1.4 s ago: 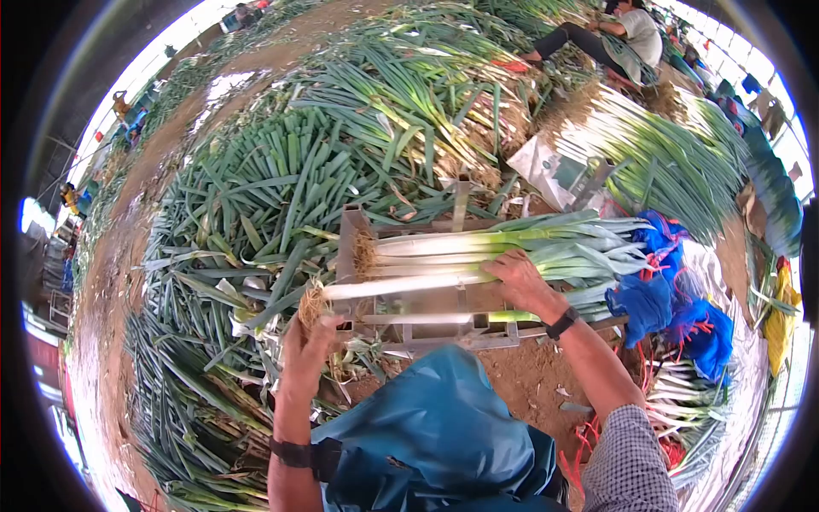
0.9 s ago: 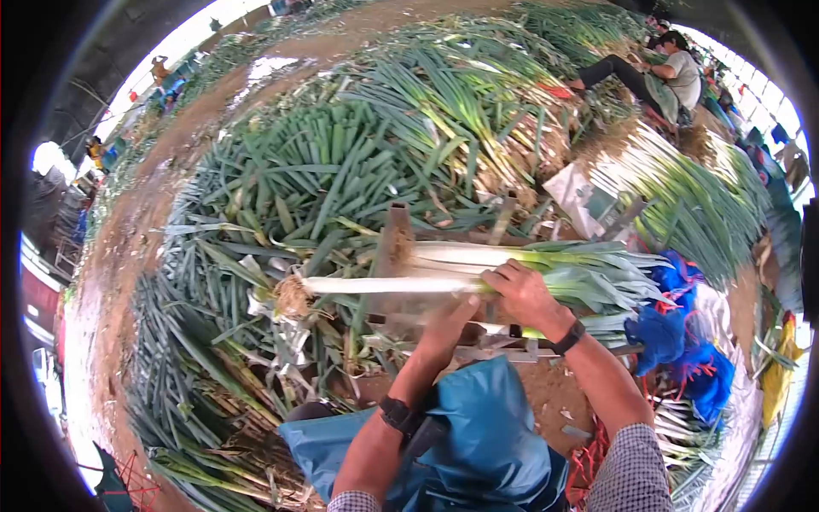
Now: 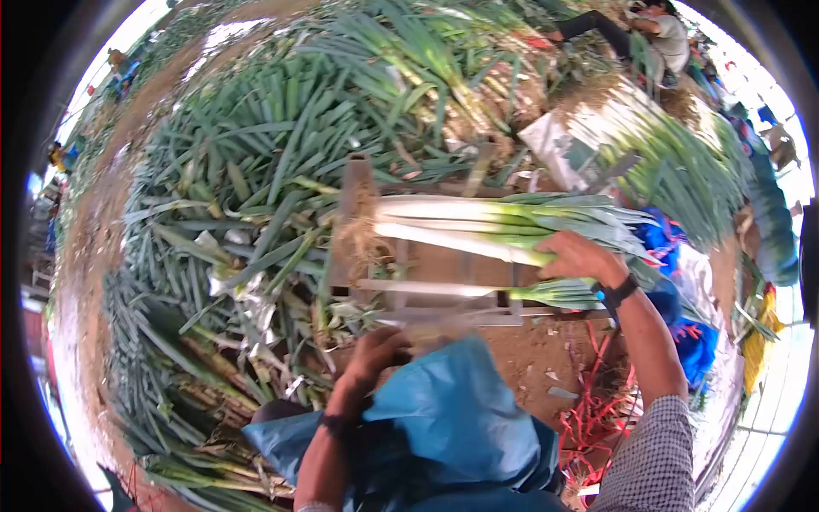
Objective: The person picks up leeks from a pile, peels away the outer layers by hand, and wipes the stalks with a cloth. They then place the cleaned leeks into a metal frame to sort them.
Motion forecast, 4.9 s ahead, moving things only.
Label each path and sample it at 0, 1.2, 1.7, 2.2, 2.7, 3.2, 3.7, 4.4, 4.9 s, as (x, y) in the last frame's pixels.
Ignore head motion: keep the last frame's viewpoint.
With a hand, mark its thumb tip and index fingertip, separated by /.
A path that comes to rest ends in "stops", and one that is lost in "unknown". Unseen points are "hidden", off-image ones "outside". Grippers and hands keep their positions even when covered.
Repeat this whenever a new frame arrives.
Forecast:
peeled leek with roots: (502, 251) (476, 274) (481, 285) stops
left hand: (407, 350)/(413, 340) (418, 276)/(421, 278) (415, 279)/(421, 281) (412, 279)/(419, 279) (402, 280)/(409, 278) (398, 272)/(403, 270) (399, 280)/(401, 275) (385, 277)/(394, 275) (411, 294)/(408, 281)
right hand: (543, 276)/(541, 255) (482, 293)/(468, 287) (468, 269)/(469, 266) (524, 191)/(519, 185) (522, 296)/(525, 284) (528, 289)/(527, 269) (520, 287)/(521, 282) (509, 304)/(508, 287) (519, 311)/(514, 297)

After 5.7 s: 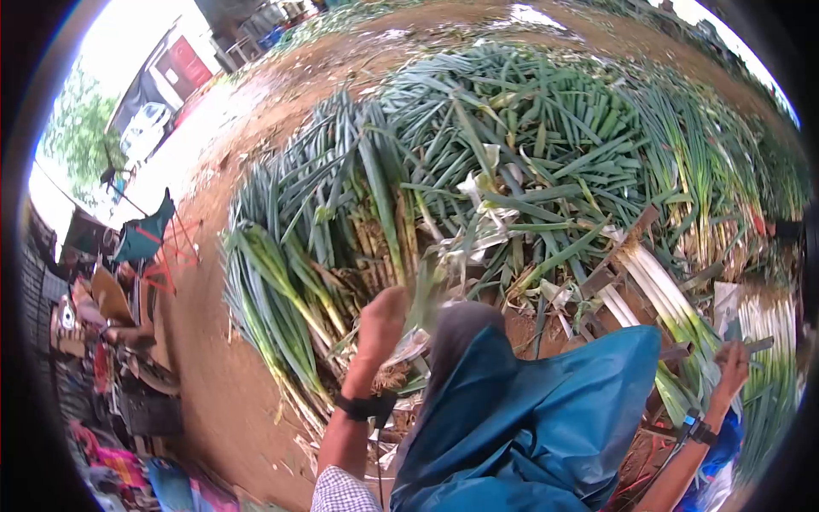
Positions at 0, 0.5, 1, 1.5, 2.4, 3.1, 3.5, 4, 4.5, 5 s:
large leek with long green leaves: (390, 233) (390, 233) (390, 233) (390, 233) (371, 212) (379, 243) (383, 235) (394, 237) (387, 231) (407, 233)
left hand: (404, 301)/(401, 290) (403, 343)/(383, 322) (434, 339)/(433, 338) (414, 325)/(415, 326) (388, 282)/(388, 273) (378, 380)/(376, 349) (392, 331)/(391, 314) (403, 342)/(402, 324) (388, 293)/(396, 290) (398, 274)/(413, 279)
right hand: (737, 347)/(732, 340) (524, 170)/(518, 165) (467, 248)/(470, 241) (496, 247)/(497, 234) (443, 269)/(452, 264) (389, 267)/(378, 244) (382, 219)/(373, 212) (402, 211)/(390, 217) (407, 227)/(400, 229) (491, 224)/(509, 226)

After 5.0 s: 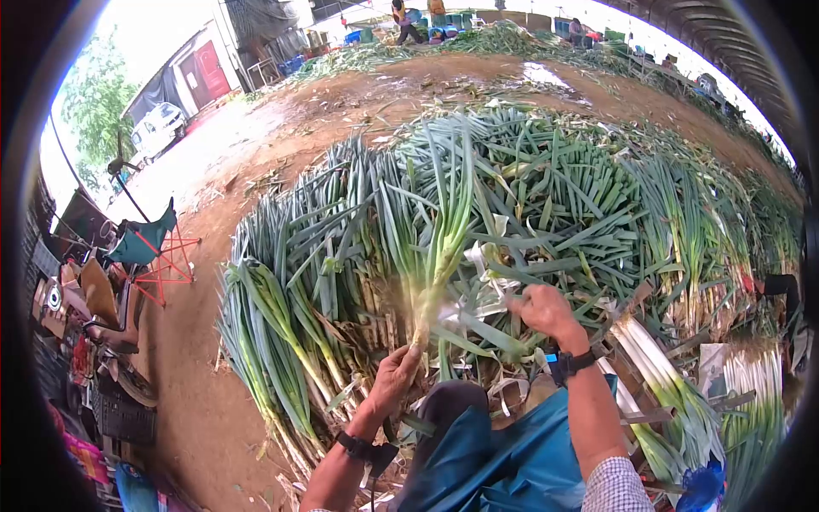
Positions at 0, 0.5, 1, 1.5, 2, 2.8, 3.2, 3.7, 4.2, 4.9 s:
large leek with long green leaves: (425, 307) (467, 307) (472, 316) (491, 312) (503, 311) (495, 316) (459, 313) (465, 312) (494, 309) (527, 309)
left hand: (417, 348)/(428, 351) (435, 348)/(444, 359) (432, 350)/(438, 360) (464, 354)/(457, 338) (463, 354)/(464, 345) (439, 364)/(443, 376) (431, 355)/(435, 345) (424, 353)/(436, 363) (462, 371)/(457, 350) (464, 393)/(469, 403)
right hand: (505, 306)/(520, 308) (470, 287)/(460, 284) (484, 288)/(471, 283) (507, 275)/(494, 270) (509, 271)/(511, 269) (493, 288)/(491, 278) (448, 326)/(444, 324) (452, 372)/(455, 369) (499, 294)/(492, 299) (514, 270)/(514, 273)

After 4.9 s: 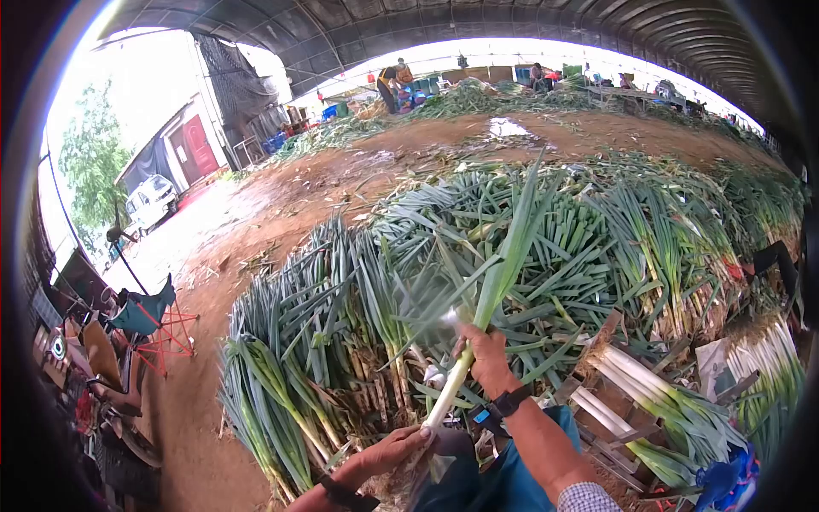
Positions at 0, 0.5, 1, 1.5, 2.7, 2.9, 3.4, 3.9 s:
large leek with long green leaves: (467, 355) (483, 343) (501, 312) (525, 259) (323, 369) (291, 376) (296, 396) (293, 411)
left hand: (427, 432)/(437, 442) (410, 467)/(402, 460) (364, 484)/(370, 486) outside/(333, 508) (264, 323)/(285, 321) (224, 333)/(247, 336) (214, 346)/(240, 346) (207, 376)/(227, 363)
right hand: (462, 325)/(464, 327) (487, 304)/(487, 309) (511, 256)/(513, 270) (537, 219)/(539, 229) (410, 402)/(397, 375) (453, 405)/(449, 384) (384, 436)/(375, 409) (371, 445)/(362, 418)

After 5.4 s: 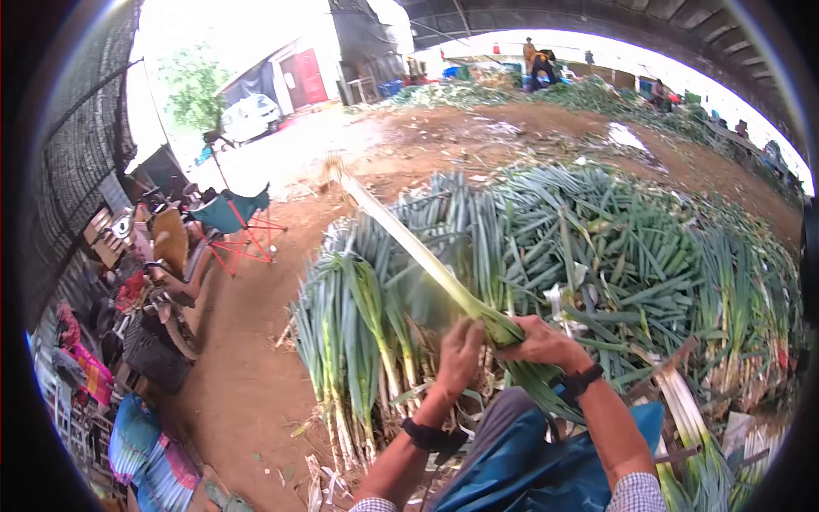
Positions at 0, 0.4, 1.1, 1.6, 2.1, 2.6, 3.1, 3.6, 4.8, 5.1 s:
large leek with long green leaves: (461, 297) (446, 312) (521, 328) (578, 347) (593, 329) (583, 330) (582, 325) (576, 331) (542, 317) (528, 303)
left hand: (480, 324)/(484, 317) (450, 317)/(447, 318) (489, 356)/(484, 344) (539, 366)/(540, 363) (485, 367)/(480, 344) (551, 351)/(550, 351) (492, 385)/(485, 355) (537, 398)/(543, 411) (422, 303)/(429, 289) (442, 238)/(459, 220)
right hand: (499, 355)/(495, 337) (499, 333)/(497, 323) (558, 306)/(551, 294) (618, 299)/(612, 302) (629, 285)/(624, 288) (605, 296)/(602, 297) (610, 287)/(604, 292) (586, 326)/(572, 325) (576, 319)/(580, 282) (550, 338)/(548, 311)

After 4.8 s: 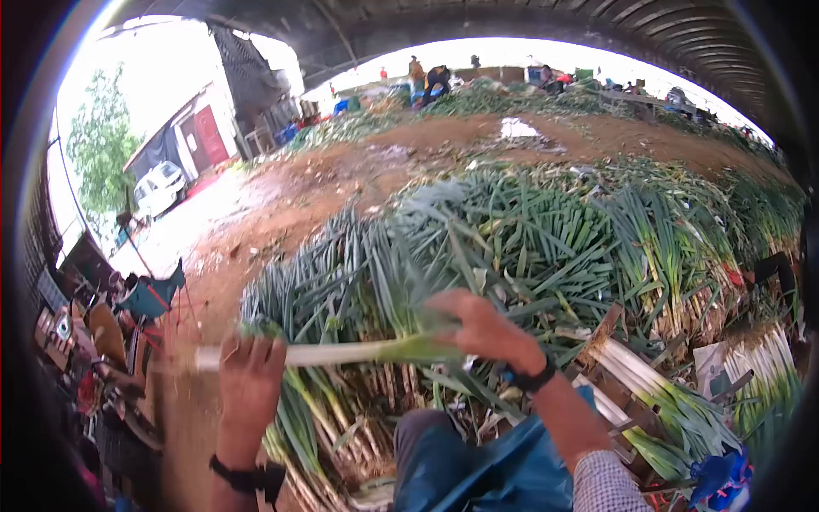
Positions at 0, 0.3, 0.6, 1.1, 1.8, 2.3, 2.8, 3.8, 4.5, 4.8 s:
large leek with long green leaves: (390, 349) (384, 337) (382, 282) (423, 288) (406, 315) (361, 338) (391, 341) (430, 341) (435, 344) (464, 335)
left hand: (276, 362)/(277, 349) (249, 313)/(255, 295) (311, 315)/(276, 267) (427, 363)/(433, 352) (409, 331)/(406, 305) (352, 324)/(375, 301) (390, 326)/(409, 302) (443, 352)/(451, 375) (443, 360)/(456, 370) (480, 403)/(484, 367)
right hand: (433, 341)/(430, 304) (414, 365)/(409, 339) (405, 327)/(398, 307) (444, 349)/(429, 317) (442, 396)/(452, 375) (428, 396)/(435, 363) (434, 411)/(429, 372) (459, 410)/(452, 372) (464, 380)/(459, 369) (477, 356)/(477, 353)

